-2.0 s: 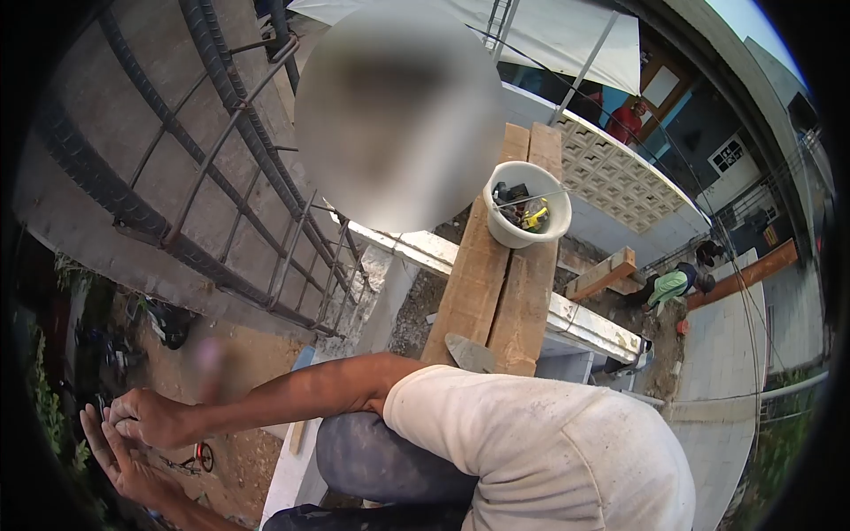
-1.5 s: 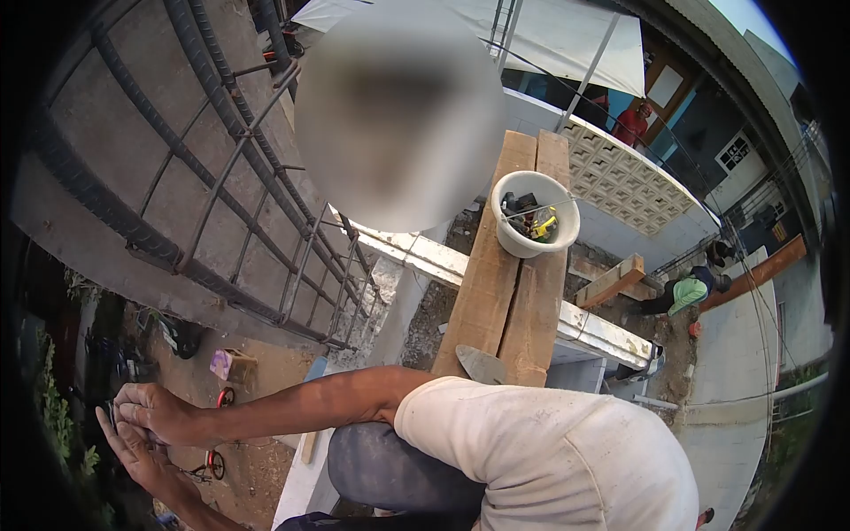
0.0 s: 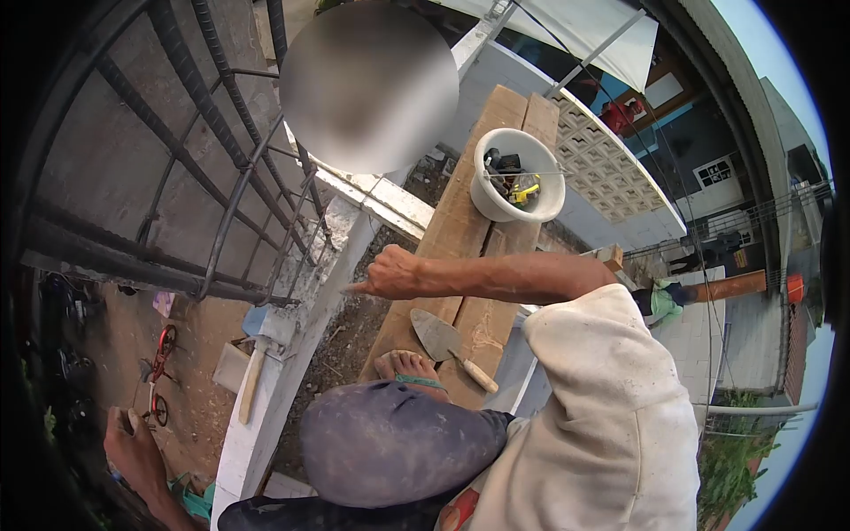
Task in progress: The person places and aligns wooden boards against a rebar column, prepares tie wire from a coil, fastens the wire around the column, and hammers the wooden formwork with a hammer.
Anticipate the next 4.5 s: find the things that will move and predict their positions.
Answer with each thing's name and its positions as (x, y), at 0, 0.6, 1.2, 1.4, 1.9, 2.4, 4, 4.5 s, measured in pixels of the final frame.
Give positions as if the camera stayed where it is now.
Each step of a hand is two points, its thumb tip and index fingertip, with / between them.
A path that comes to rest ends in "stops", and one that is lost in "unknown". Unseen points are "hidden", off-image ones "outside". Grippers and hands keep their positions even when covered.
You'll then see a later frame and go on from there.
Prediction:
steel trowel with wooden handle: (445, 344) (445, 344) (450, 343) (450, 326) (413, 177) (447, 297) (466, 304) (466, 304)
length of thin tie wire: (134, 394) hidden hidden hidden (130, 413) hidden hidden hidden
left hand: (126, 414)/(127, 425) (136, 409)/(130, 417) (145, 403)/(141, 412) (142, 405)/(139, 414) (133, 432)/(132, 443) (130, 371)/(128, 381) unknown
right hand: (375, 273)/(348, 274) (383, 363)/(376, 357) (460, 371)/(472, 358) (460, 348)/(468, 344) (418, 203)/(411, 214) (463, 330)/(473, 319) unknown

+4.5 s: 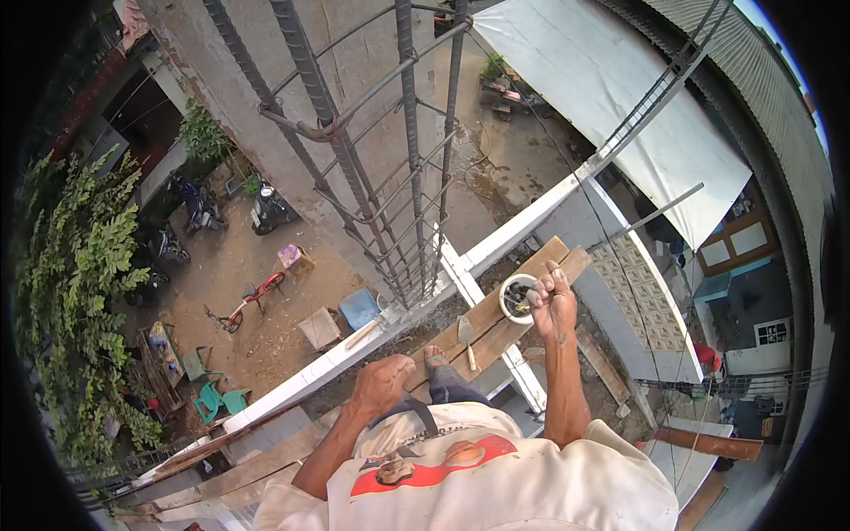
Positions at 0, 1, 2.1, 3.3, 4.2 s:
length of thin tie wire: hidden hidden hidden (293, 416) (304, 397)
left hand: (408, 370)/(409, 365) (342, 368)/(342, 366) (262, 340)/(265, 344) (243, 423)/(241, 415) (248, 408)/(250, 403)
right hand: (561, 270)/(552, 264) (592, 415)/(593, 409) (488, 417)/(475, 396) (347, 406)/(345, 407) (359, 394)/(351, 393)

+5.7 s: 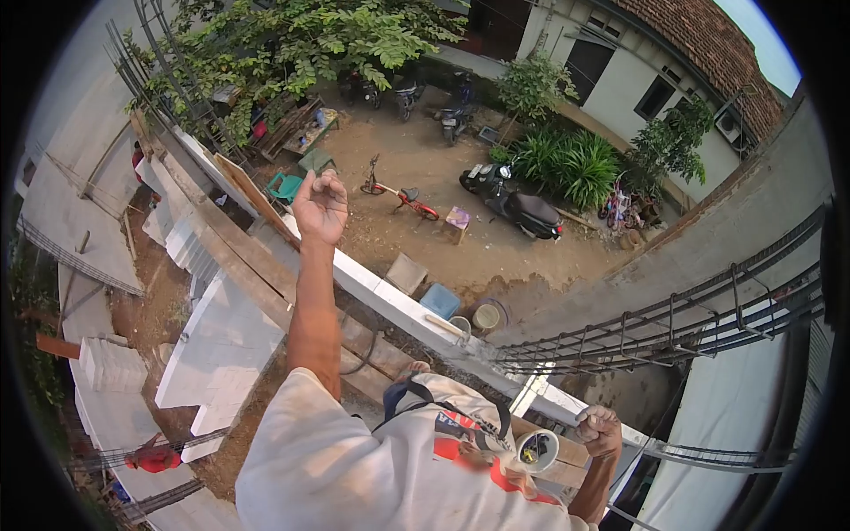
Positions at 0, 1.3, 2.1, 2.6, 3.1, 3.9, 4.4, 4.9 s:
left hand: (309, 172)/(313, 189) (430, 75)/(431, 83) (293, 149)/(302, 142) (179, 243)/(179, 235) (154, 283)/(153, 273) (268, 147)/(274, 144) (360, 127)/(364, 119) (581, 290)/(591, 296)
right hand: (590, 417)/(581, 417) (605, 496)/(598, 486) (623, 441)/(619, 438) (615, 381)/(607, 374) (597, 380)/(598, 361) (654, 424)/(660, 421) (617, 476)/(619, 474) (523, 456)/(558, 428)

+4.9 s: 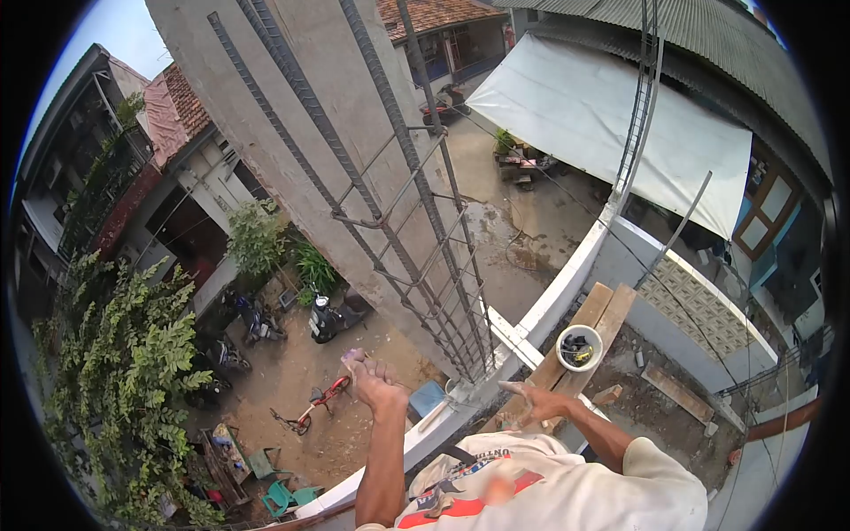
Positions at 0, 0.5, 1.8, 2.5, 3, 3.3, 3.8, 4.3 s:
length of thin tie wire: (438, 376) (443, 381) hidden (433, 143) (469, 147) (477, 155) (461, 207) (434, 249)
left hand: (351, 360)/(360, 350) (333, 361)/(342, 350) (280, 234)/(305, 233) (285, 236)/(296, 227) (278, 256)/(291, 241) (260, 300)/(273, 282) (324, 344)/(323, 329) (411, 283)/(416, 273)
right hand: (517, 427)/(504, 385) (560, 384)/(554, 385) (416, 125)/(417, 125) (443, 145)/(437, 148) (517, 156)/(503, 155) (540, 164)/(531, 162) (488, 183)/(482, 189) (452, 227)/(465, 213)

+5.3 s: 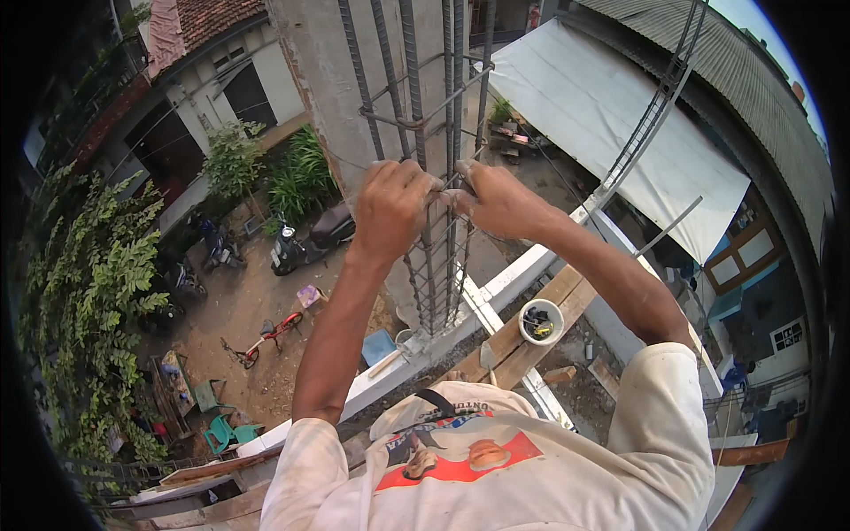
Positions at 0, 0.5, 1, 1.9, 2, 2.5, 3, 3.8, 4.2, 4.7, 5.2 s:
length of thin tie wire: (441, 187) (448, 185) (447, 179) (464, 176) (466, 177) (479, 174) (487, 171) (481, 165) (493, 163) (467, 185) (492, 142)
left hand: (435, 193)/(433, 187) (385, 135)/(300, 118) (377, 131)/(315, 121) (428, 171)/(465, 155) (421, 175)/(457, 166) (430, 180)/(482, 160) (457, 166)/(477, 155) (447, 159)/(454, 153) (456, 160)/(458, 153) (454, 155)/(458, 157) (459, 150)/(466, 146)
right hand: (454, 197)/(470, 190) (457, 190)/(467, 185) (460, 188)/(467, 183) (469, 199)/(477, 193) (468, 206)/(471, 191) (487, 189)/(481, 182) (502, 185)/(491, 178) (497, 196)/(495, 169) (522, 189)/(519, 165) (474, 201)/(471, 195) (500, 173)/(489, 171)

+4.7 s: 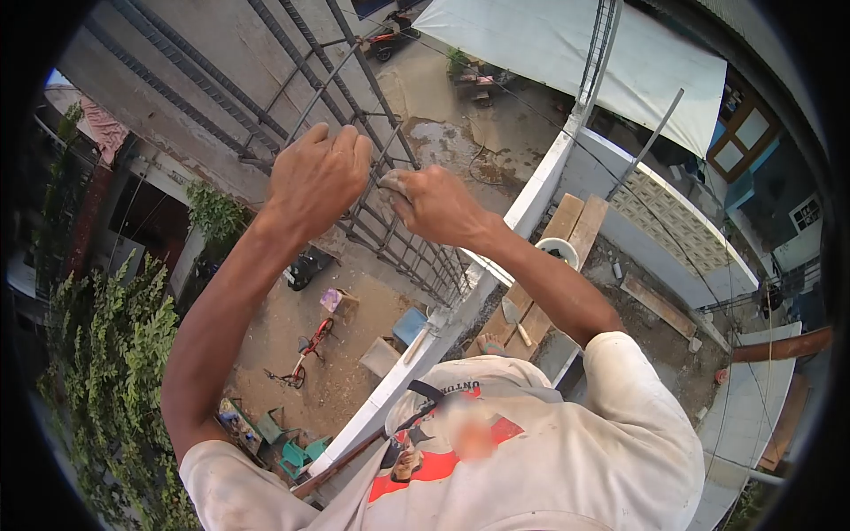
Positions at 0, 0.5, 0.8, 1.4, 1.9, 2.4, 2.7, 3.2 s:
length of thin tie wire: (375, 183) (374, 129) (375, 125) (357, 172) (330, 166) (328, 166) (327, 165) (321, 132)
left hand: (343, 160)/(345, 162) (345, 154)/(348, 147) (342, 153)/(344, 145) (339, 157)/(333, 130) (312, 217)/(307, 211) (283, 164)/(329, 140) (299, 169)/(321, 141) (290, 173)/(305, 146)
right hand: (393, 194)/(391, 187) (394, 161)/(384, 162) (398, 136)/(398, 129) (376, 182)/(372, 199) (379, 204)/(368, 206) (384, 225)/(366, 210) (375, 226)/(355, 213) (355, 123)/(358, 119)

